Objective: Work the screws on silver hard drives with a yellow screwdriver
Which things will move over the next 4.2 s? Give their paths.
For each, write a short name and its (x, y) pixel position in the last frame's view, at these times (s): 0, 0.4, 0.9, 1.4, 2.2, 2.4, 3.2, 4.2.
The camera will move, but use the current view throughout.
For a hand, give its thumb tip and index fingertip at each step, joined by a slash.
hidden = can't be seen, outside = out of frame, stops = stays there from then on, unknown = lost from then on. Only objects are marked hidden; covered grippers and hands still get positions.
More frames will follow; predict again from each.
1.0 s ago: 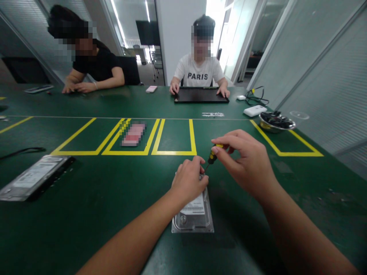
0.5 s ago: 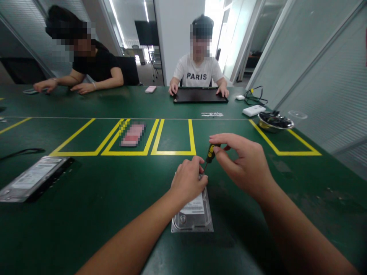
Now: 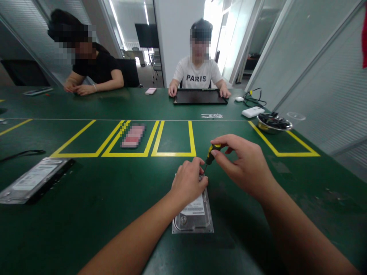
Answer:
yellow and black screwdriver: (210, 157) (210, 158) (233, 173) (232, 172) (235, 170) stops
left hand: (203, 177)/(204, 167) (203, 177)/(203, 165) (204, 177)/(203, 165) (207, 186)/(211, 180) (209, 232)/(213, 195) (209, 235)/(212, 194) (208, 232)/(210, 194) (207, 232)/(210, 194)
right hand: (217, 151)/(212, 142) (214, 155)/(212, 143) (238, 181)/(230, 175) (240, 193)/(230, 186) (240, 187)/(231, 178) (241, 188)/(232, 175) (326, 193)/(314, 185) (314, 193)/(314, 200)

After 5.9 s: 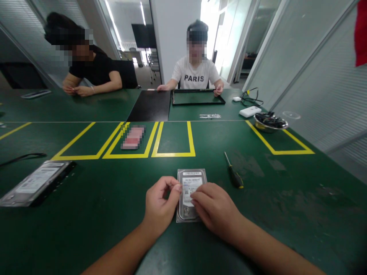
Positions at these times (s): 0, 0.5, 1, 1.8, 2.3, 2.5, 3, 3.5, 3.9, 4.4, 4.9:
yellow and black screwdriver: (233, 171) (233, 171) (233, 171) (233, 171) (233, 171) (233, 171) (233, 171) (233, 171) (234, 165) (225, 166) (182, 172)
left hand: (178, 185)/(179, 187) (175, 177)/(175, 179) (176, 178)/(174, 179) (179, 191)/(179, 194) (178, 192)/(177, 196) (177, 193)/(178, 194) (179, 194)/(180, 194) (178, 194)/(181, 193) (178, 193)/(180, 193) (179, 193)/(179, 192) (177, 193)/(177, 194)
right hand: (194, 203)/(191, 204) (186, 226)/(180, 204) (186, 227)/(179, 200) (187, 227)/(179, 200) (188, 228)/(179, 199) (187, 228)/(179, 199) (200, 196)/(200, 194) (232, 181)/(233, 174) (236, 169)/(237, 169) (235, 156)/(228, 149) (182, 169)/(179, 160)

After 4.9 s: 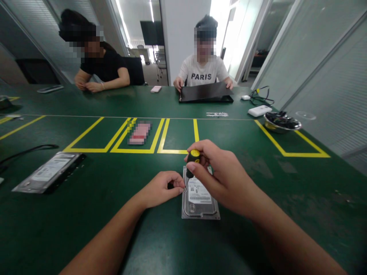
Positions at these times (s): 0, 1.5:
yellow and black screwdriver: (191, 167) (186, 176)
right hand: (191, 165)/(188, 155) (188, 173)/(182, 166)

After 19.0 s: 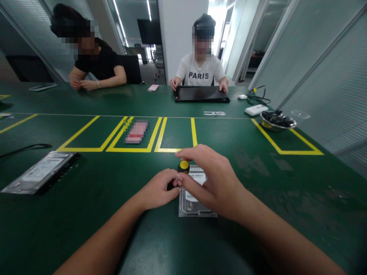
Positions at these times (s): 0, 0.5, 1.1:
yellow and black screwdriver: (183, 170) (213, 158) (247, 175)
left hand: (179, 189)/(179, 189) (180, 189)/(179, 188) (186, 203)/(184, 167)
right hand: (183, 175)/(176, 160) (215, 161)/(212, 143) (262, 194)/(246, 186)

